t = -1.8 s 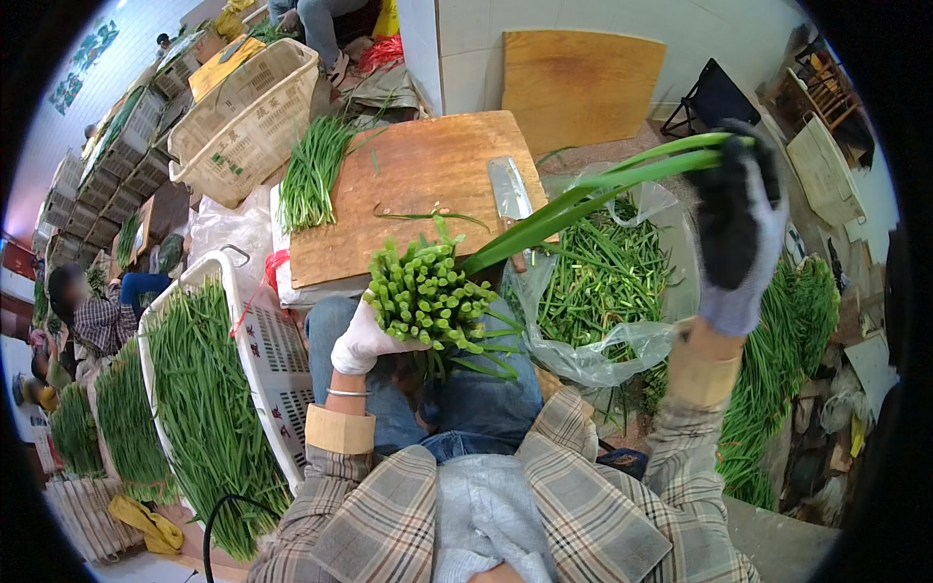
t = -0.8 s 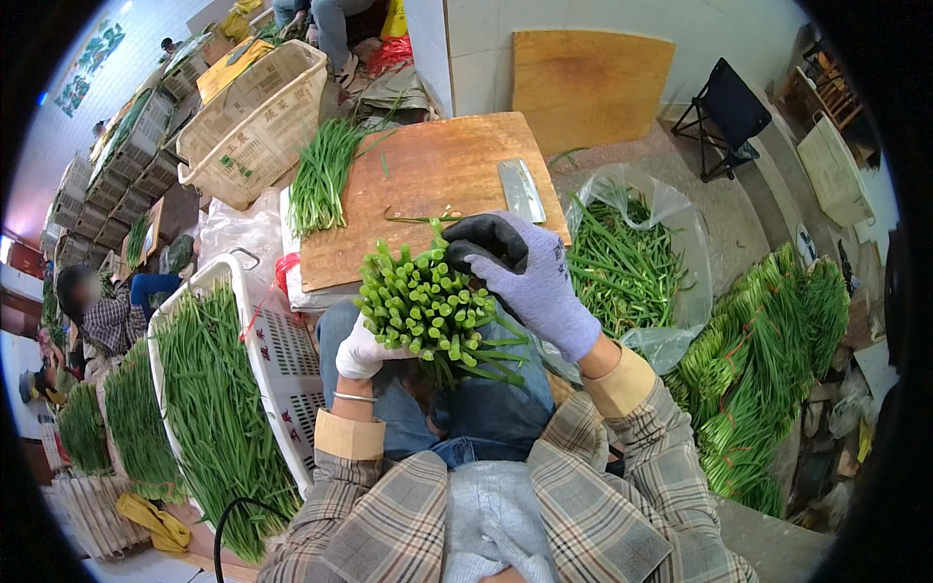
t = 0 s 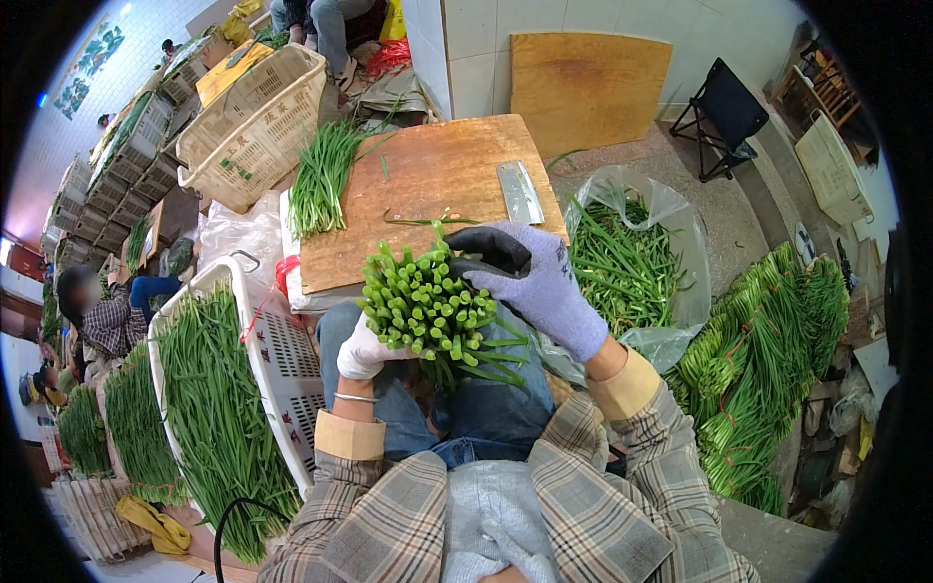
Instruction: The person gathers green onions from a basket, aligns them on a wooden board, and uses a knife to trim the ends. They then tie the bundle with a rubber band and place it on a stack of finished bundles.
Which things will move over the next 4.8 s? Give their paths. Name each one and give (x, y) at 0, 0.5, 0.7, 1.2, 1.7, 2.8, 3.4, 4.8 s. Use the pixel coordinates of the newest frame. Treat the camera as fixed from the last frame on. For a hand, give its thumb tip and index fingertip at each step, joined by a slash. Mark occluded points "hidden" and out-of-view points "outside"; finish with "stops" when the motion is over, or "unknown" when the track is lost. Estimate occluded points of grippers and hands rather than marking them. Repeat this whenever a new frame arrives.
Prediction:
green onion bundle with red tie: (427, 309) (438, 312) (432, 314) (431, 298) (421, 292) (379, 370) (388, 373) (403, 358)
left hand: (426, 355)/(421, 285) (436, 356)/(432, 288) (434, 358)/(427, 289) (439, 339)/(422, 269) (437, 349)/(407, 259) (396, 412)/(342, 331) (408, 422)/(392, 338) (419, 406)/(390, 324)
right hand: (467, 270)/(464, 242) (478, 259)/(482, 237) (595, 175)/(592, 153) (686, 258)/(695, 236) (481, 340)/(475, 247) (441, 423)/(403, 409) (448, 394)/(428, 370) (458, 389)/(454, 358)

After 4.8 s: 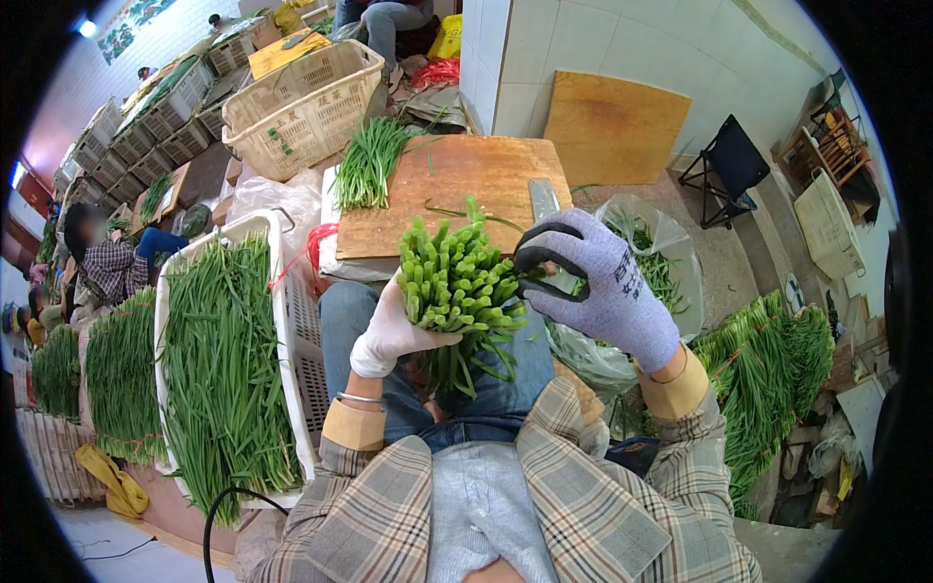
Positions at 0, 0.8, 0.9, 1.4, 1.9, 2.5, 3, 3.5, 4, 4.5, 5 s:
green onion bundle with red tie: (456, 294) (460, 302) (458, 302) (463, 303) (479, 303) (486, 296) (488, 300) (485, 306) (486, 308) (490, 298) (483, 290)
single green onion stalk: hidden (666, 199) (742, 113) hidden hidden hidden hidden hidden hidden hidden hidden
left hand: (463, 340)/(448, 264) (461, 336)/(447, 273) (458, 335)/(445, 276) (463, 342)/(454, 272) (467, 328)/(464, 270) (485, 331)/(471, 263) (495, 331)/(485, 263) (496, 337)/(493, 270) (496, 341)/(491, 274) (490, 332)/(476, 264) (479, 324)/(461, 256)
right hand: (528, 290)/(532, 258) (767, 187)/(762, 156) (818, 196)/(809, 166) (561, 253)/(557, 230) (541, 273)/(532, 253) (694, 249)/(702, 242) (532, 283)/(525, 257) (523, 299)/(518, 278) (531, 308)/(521, 278) (612, 259)/(614, 240) (571, 318)/(566, 261)

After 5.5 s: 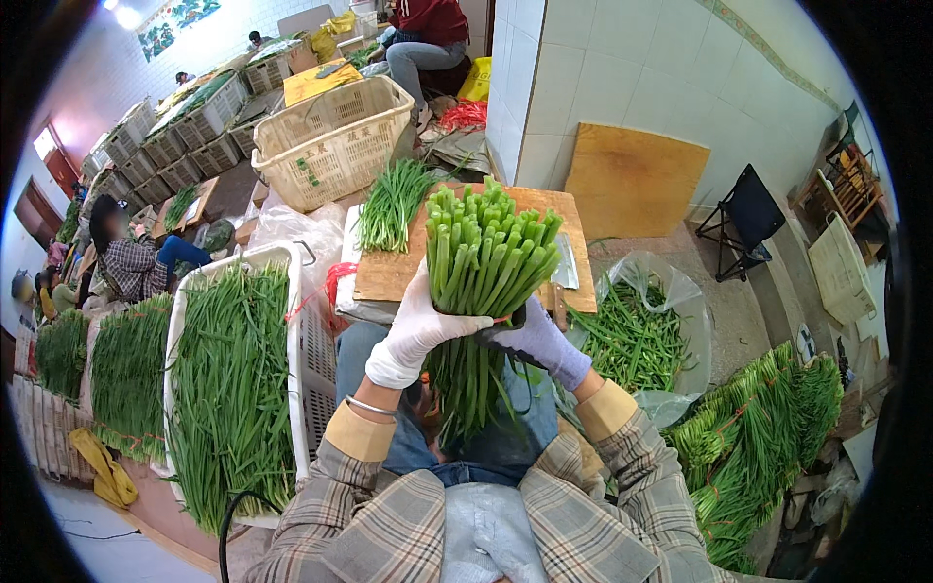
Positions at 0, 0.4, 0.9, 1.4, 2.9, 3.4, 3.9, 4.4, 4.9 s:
green onion bundle with red tie: (478, 299) (470, 315) (449, 320) (461, 328) (473, 330) (521, 284) (650, 239) (693, 264) (681, 260)
left hand: (489, 324)/(470, 254) (446, 324)/(445, 227) (430, 292)/(428, 229) (443, 299)/(432, 241) (460, 302)/(445, 246) (546, 256)/(512, 179) (487, 358)/(491, 320) (469, 283)/(478, 257) (654, 296)/(638, 234)
right hand: (477, 341)/(485, 277) (473, 343)/(481, 281) (514, 300)/(549, 207) (558, 272)/(558, 243) (620, 276)/(623, 274) (511, 298)/(553, 232) (721, 219)/(715, 195) (783, 258)/(769, 237) (691, 258)/(725, 214)

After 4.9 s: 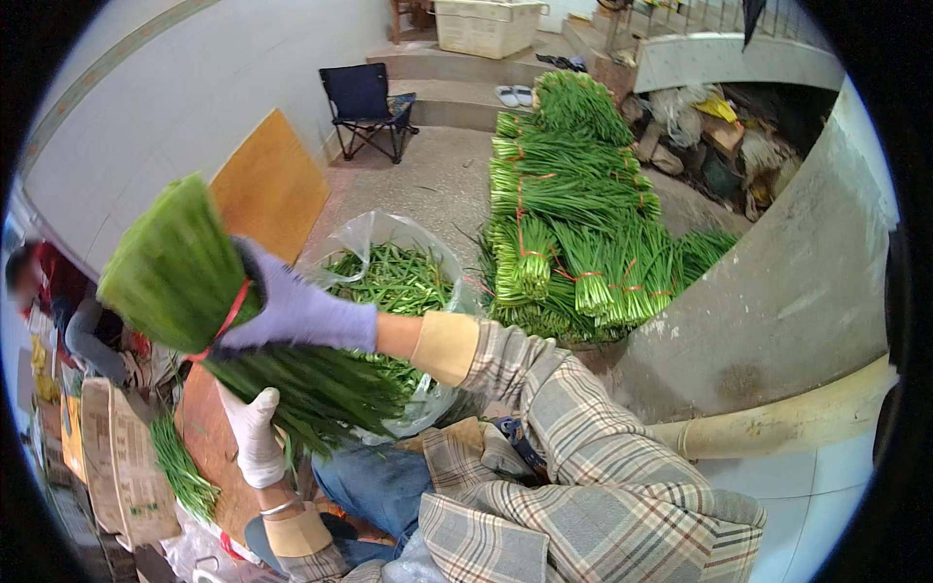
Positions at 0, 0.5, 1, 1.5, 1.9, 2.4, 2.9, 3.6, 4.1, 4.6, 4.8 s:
green onion bundle with red tie: (241, 328) (238, 300) (367, 345) (388, 305) (377, 329) (339, 292) (328, 303) (353, 249) (437, 286) (484, 268) (543, 226)
left hand: (260, 386)/(218, 342) (270, 312)/(232, 289) (370, 347)/(407, 298) (353, 344)/(374, 241) (409, 319)/(430, 261) (373, 294)/(338, 255) (321, 289)/(323, 274) (299, 233)/(306, 215) (387, 253)/(400, 243) (408, 318)/(399, 308) (397, 340)/(374, 334)
right hand: (221, 346)/(220, 235) (396, 210)/(387, 197) (422, 325)/(401, 336) (453, 292)/(438, 310) (447, 296)/(408, 279) (420, 305)/(411, 209) (409, 343)/(406, 256) (403, 372)/(388, 336) (456, 318)/(437, 306) (525, 244)/(500, 238) (557, 211)/(535, 204)

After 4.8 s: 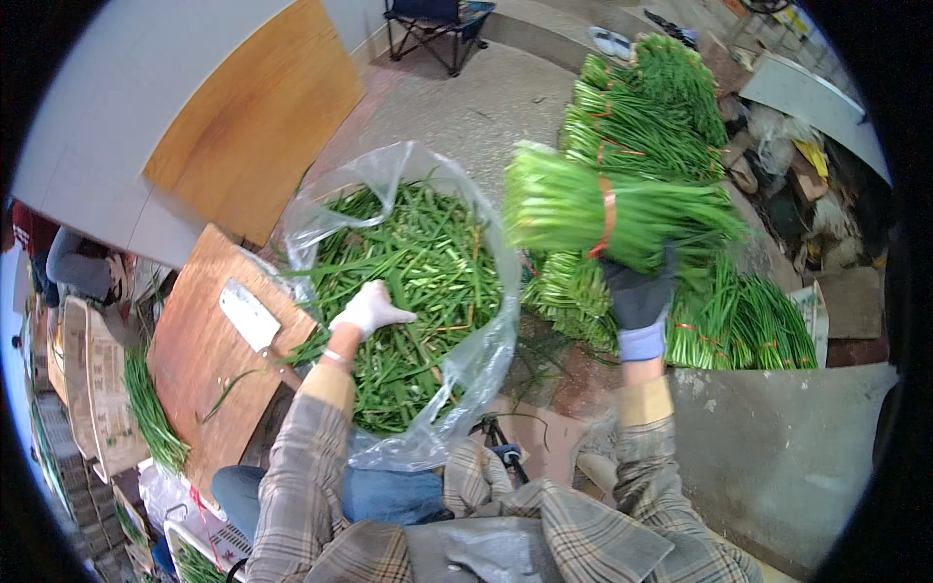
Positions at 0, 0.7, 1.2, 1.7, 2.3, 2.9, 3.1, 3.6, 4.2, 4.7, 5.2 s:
green onion bundle with red tie: (620, 219) (692, 126) (605, 191) (646, 150) stops
left hand: (411, 318)/(385, 298) (419, 332)/(393, 306) (412, 335)/(388, 308) (411, 337)/(387, 311) (404, 336)/(380, 309) stops
right hand: (669, 244)/(642, 218) (711, 135)/(695, 116) (626, 189)/(613, 178) (639, 161)/(631, 164) (728, 258)/(727, 257) (686, 237)/(695, 231) (685, 237)/(694, 232) (663, 210)/(660, 202) (698, 240)/(699, 250) (689, 252)/(692, 259) (692, 285)/(685, 281)

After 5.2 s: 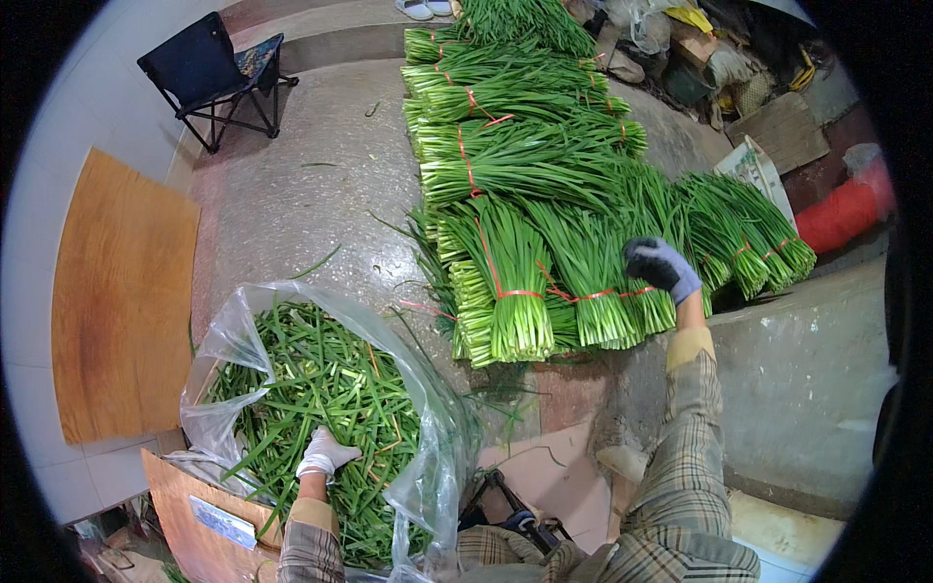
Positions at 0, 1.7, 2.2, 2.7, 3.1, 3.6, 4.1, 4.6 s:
left hand: (359, 454)/(323, 434) outside outside outside outside outside outside outside
right hand: (635, 251)/(624, 247) (323, 571)/(316, 561) outside outside outside outside/(343, 582) outside outside/(314, 577)

